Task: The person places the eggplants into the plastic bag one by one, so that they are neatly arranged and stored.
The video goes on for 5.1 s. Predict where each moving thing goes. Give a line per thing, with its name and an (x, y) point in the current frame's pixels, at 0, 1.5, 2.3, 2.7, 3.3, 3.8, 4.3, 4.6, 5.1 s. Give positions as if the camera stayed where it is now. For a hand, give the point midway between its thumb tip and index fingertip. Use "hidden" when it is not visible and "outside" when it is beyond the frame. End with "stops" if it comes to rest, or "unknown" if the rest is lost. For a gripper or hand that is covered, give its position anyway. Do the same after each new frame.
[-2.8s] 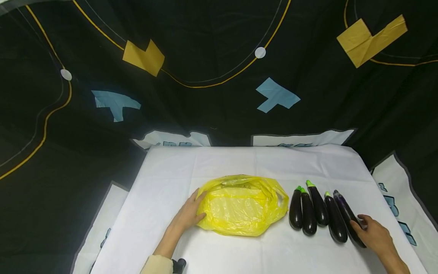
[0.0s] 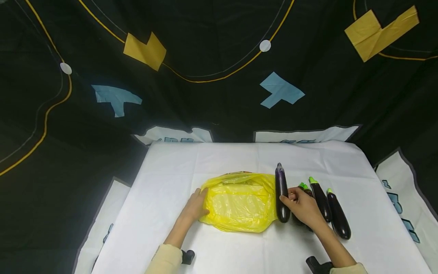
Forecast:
dark eggplant with purple stem: (282, 193) (218, 200) stops
right hand: (278, 192) (215, 201) (213, 201) (213, 202) (216, 200) (225, 196) (241, 191) (261, 187) (306, 194)

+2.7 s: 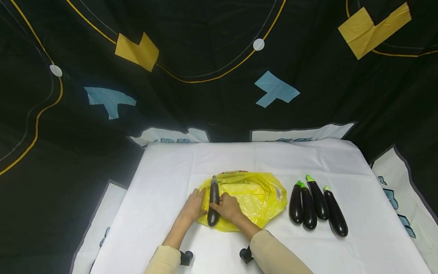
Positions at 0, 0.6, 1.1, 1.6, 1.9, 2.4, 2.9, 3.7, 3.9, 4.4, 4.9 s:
right hand: (210, 203) (214, 201) (222, 196) (238, 191) (258, 187) (303, 192) (337, 202) (331, 210) stops

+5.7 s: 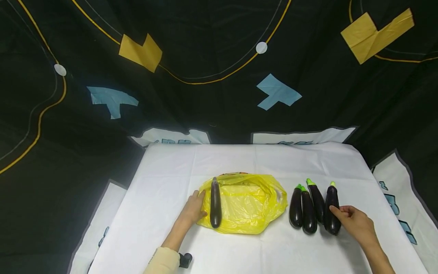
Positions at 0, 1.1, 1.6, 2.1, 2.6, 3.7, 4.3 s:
dark eggplant with green stem: (333, 209) (290, 202) (267, 200) (249, 200) (234, 202) (226, 205) (225, 205)
right hand: (330, 206) (286, 200) (262, 198) (245, 199) (230, 201) (221, 205) (221, 205)

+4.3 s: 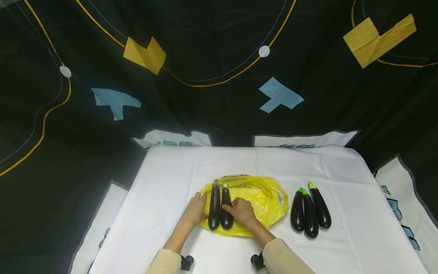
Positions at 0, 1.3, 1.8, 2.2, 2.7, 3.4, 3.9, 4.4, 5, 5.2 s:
right hand: (222, 207) (223, 204) (228, 202) (237, 195) (266, 190) (325, 203) (319, 206) (316, 206) (318, 208) (320, 208)

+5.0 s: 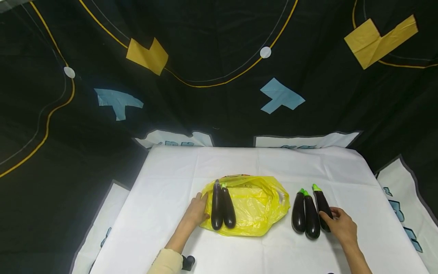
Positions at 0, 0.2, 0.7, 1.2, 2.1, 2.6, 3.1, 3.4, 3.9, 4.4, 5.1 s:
dark eggplant with green stem: (323, 208) (324, 208) (325, 205) (307, 199) (260, 199) (246, 202) (238, 206) stops
right hand: (319, 209) (321, 209) (321, 206) (303, 200) (256, 200) (242, 203) (234, 208) stops

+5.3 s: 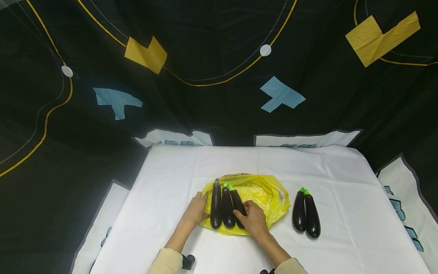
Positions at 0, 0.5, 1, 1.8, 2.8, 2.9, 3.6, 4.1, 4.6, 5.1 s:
dark eggplant with green stem: (312, 215) (312, 215) (312, 215) (312, 215) (312, 215) (312, 215) (312, 215) (312, 216) (316, 211) (287, 203)
right hand: (233, 207) (236, 205) (237, 202) (269, 196) (315, 209) (314, 209) (307, 210) (308, 211) (311, 205) (282, 198)

